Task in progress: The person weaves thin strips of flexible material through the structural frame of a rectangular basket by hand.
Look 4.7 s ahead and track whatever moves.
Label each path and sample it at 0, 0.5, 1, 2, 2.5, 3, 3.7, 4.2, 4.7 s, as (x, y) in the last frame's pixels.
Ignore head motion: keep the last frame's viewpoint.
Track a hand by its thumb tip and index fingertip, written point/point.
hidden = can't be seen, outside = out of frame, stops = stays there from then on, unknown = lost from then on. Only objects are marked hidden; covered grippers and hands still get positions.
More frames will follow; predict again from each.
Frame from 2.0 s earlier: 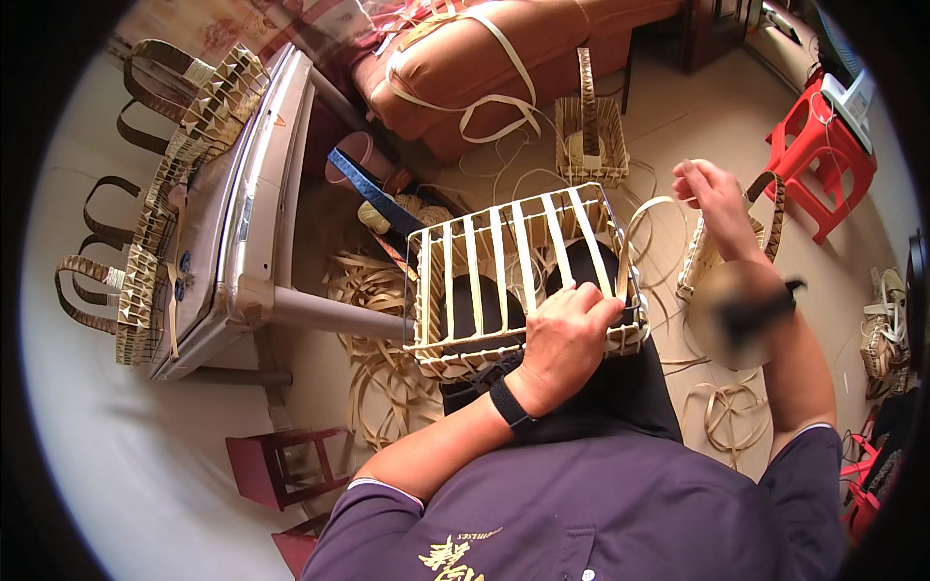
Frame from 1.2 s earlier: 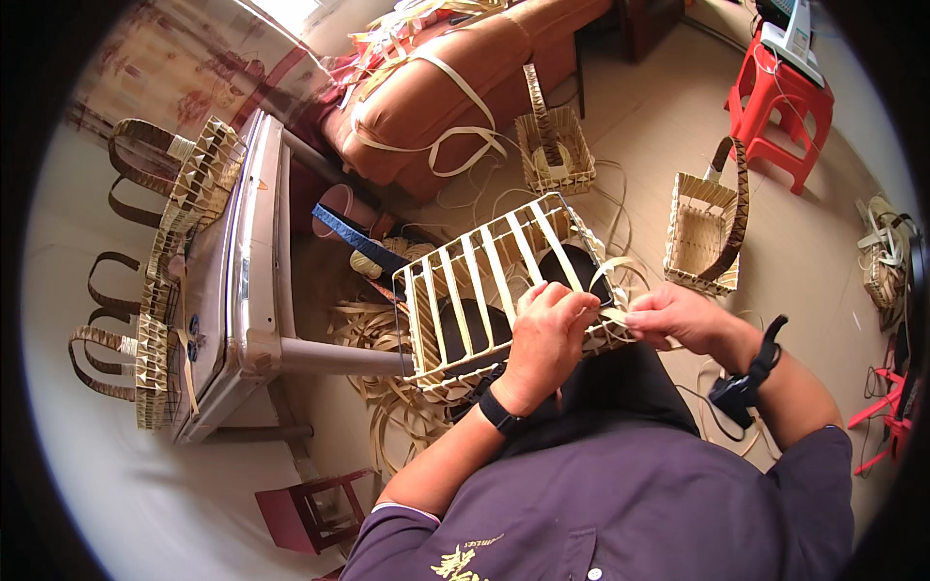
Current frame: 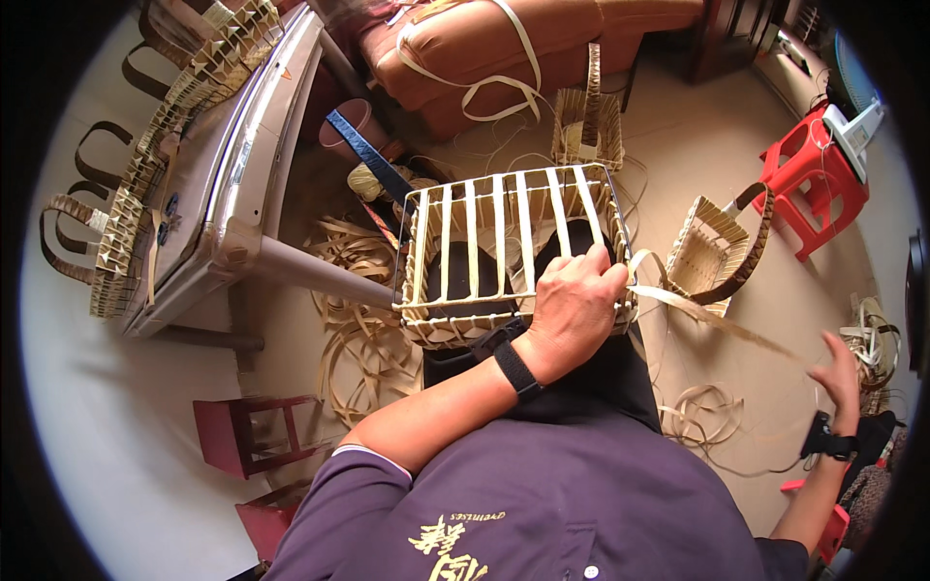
long pale weaving strip: (697, 312) (645, 320) (661, 304) (660, 321) (662, 288) (669, 307) (650, 326) (654, 298) (662, 300)
right hand: (794, 368)/(797, 335) (652, 370)/(661, 368) (764, 356)/(756, 343) (684, 388)/(687, 388) (660, 369)/(672, 357) (717, 455)/(718, 456) (679, 385)/(674, 384) (648, 373)/(650, 364) (728, 484)/(726, 483)

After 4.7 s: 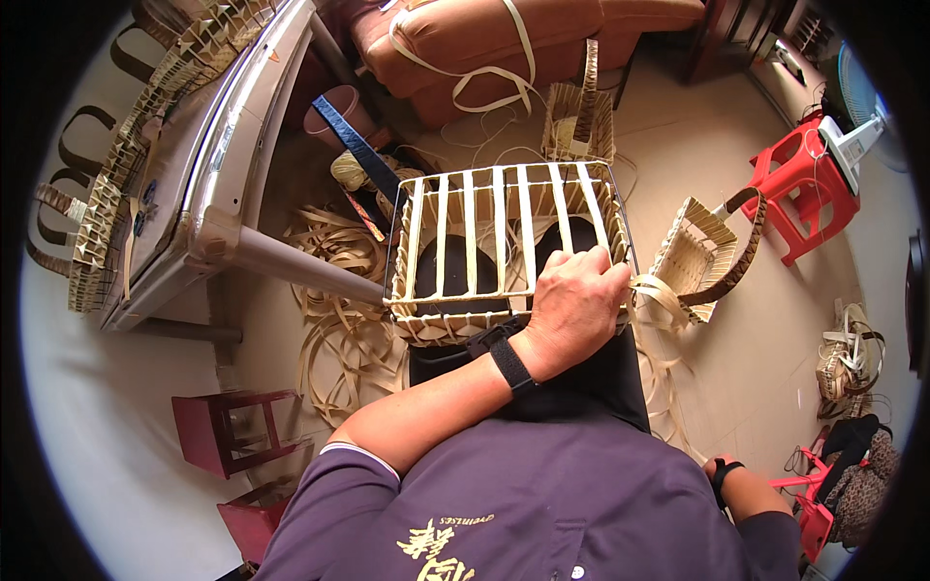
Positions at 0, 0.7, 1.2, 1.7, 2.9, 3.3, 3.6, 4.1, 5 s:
long pale weaving strip: (654, 298) (666, 303) (632, 287) (653, 311) (656, 255) (645, 230) (619, 220) (620, 233) (661, 330)
left hand: (638, 301)/(629, 302) (635, 301)/(625, 299) (628, 299)/(618, 300) (642, 302)/(631, 304) (623, 303)/(621, 298) (614, 305)/(627, 291) (611, 307)/(621, 301) (620, 299)/(616, 301) (623, 310)/(628, 292)
right hand: (714, 483)/(712, 481) (699, 458)/(698, 457) (631, 342)/(614, 342) (713, 471)/(713, 465) (704, 232)/(695, 252) (688, 185)/(682, 192) (650, 168)/(638, 178) (651, 302)/(644, 297) (716, 394)/(719, 396)

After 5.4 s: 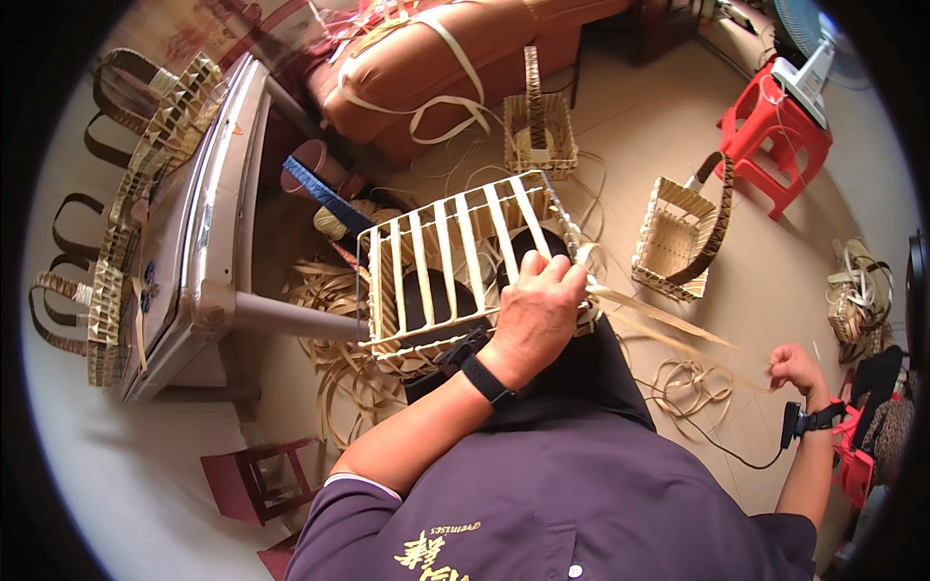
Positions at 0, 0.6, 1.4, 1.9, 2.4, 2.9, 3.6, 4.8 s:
long pale weaving strip: (661, 315) (617, 275) (637, 271) (600, 298) (614, 276) (644, 293) (640, 277) (635, 275)
left hand: (590, 305)/(586, 299) (593, 295)/(584, 301) (607, 298)/(596, 304) (601, 296)/(589, 304) (609, 296)/(595, 303) (621, 296)/(608, 304) (610, 296)/(598, 302) (608, 295)/(595, 302)
right hand: (783, 383)/(790, 384) (647, 328)/(659, 300) (732, 418)/(730, 417) (632, 359)/(628, 360) (646, 368)/(635, 354) (750, 441)/(750, 440) (703, 386)/(702, 386) (673, 385)/(672, 377)

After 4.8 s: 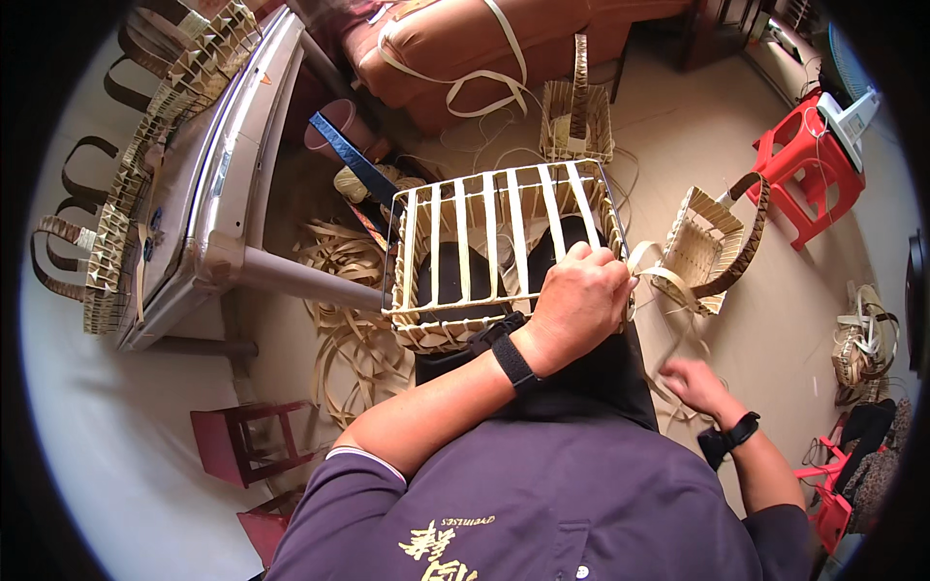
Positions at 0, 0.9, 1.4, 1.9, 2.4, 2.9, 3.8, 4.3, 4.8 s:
long pale weaving strip: (664, 279) (645, 276) (671, 269) (644, 278) (647, 315) (670, 291) (656, 208) (629, 178) (640, 222)
right hand: (681, 395)/(680, 387) (653, 354)/(649, 357) (741, 472)/(740, 470) (638, 369)/(638, 370) (697, 411)/(700, 409) (727, 424)/(730, 419) (631, 242)/(646, 252) (601, 243)/(623, 230) (647, 265)/(634, 259)

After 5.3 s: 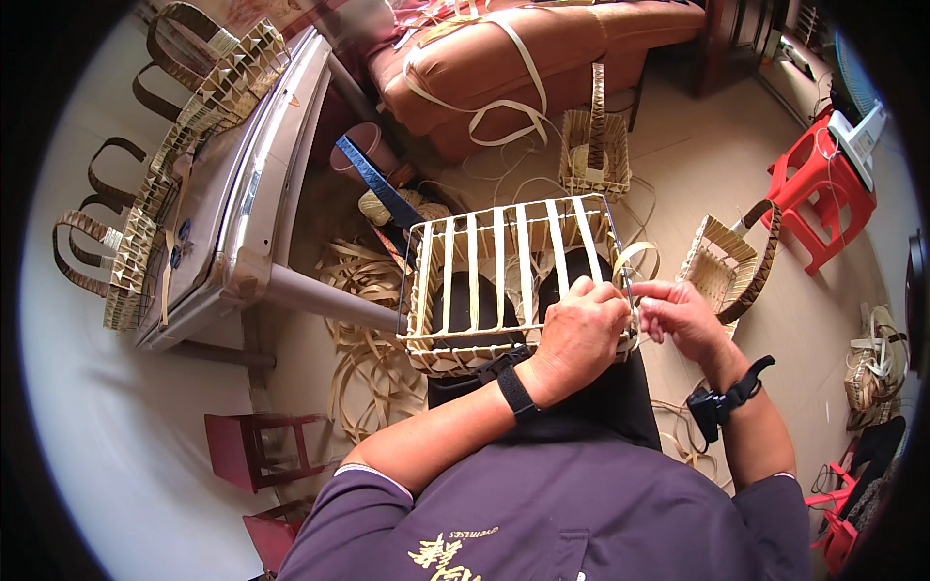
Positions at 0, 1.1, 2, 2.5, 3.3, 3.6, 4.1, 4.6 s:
long pale weaving strip: (636, 253) (656, 294) (651, 258) (623, 269) (620, 263) (635, 307) (702, 276) (745, 318)
left hand: (636, 330)/(631, 331) (662, 325)/(663, 308) (632, 297)/(629, 306) (618, 292)/(612, 301) (619, 306)/(617, 300) (624, 312)/(623, 306) (654, 325)/(647, 321) (649, 347)/(646, 330)
right hand: (653, 307)/(636, 300) (671, 305)/(687, 311) (882, 261)/(886, 239) (636, 304)/(635, 305) (635, 305)/(653, 318) (659, 316)/(662, 322) (758, 266)/(778, 262) (888, 302)/(873, 299)

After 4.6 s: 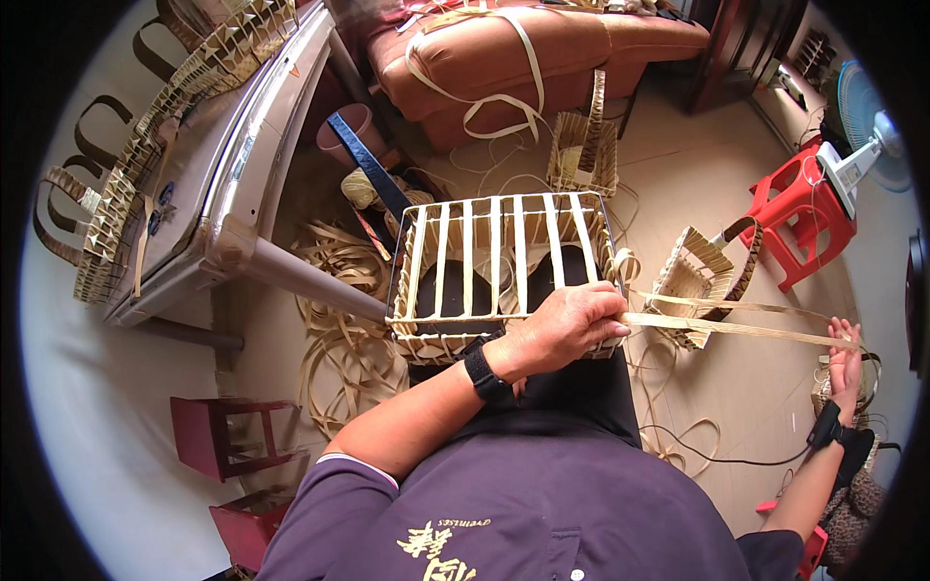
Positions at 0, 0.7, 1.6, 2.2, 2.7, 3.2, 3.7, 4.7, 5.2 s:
long pale weaving strip: (727, 328) (664, 294) (700, 341) (632, 305) (627, 295) (659, 301) (650, 316) (621, 284) (667, 304)
left hand: (638, 346)/(634, 329) (642, 322)/(638, 329) (636, 330)/(631, 335) (619, 324)/(621, 328) (611, 323)/(606, 336) (608, 323)/(606, 336) (617, 320)/(611, 335) (620, 310)/(624, 321) (612, 311)/(616, 323)
right hand: (866, 327)/(852, 323) (775, 379)/(776, 365) (795, 412)/(792, 411) (647, 339)/(644, 327) (627, 339)/(623, 327) (727, 342)/(725, 341) (785, 382)/(792, 361) (640, 337)/(639, 324) (748, 344)/(745, 344)

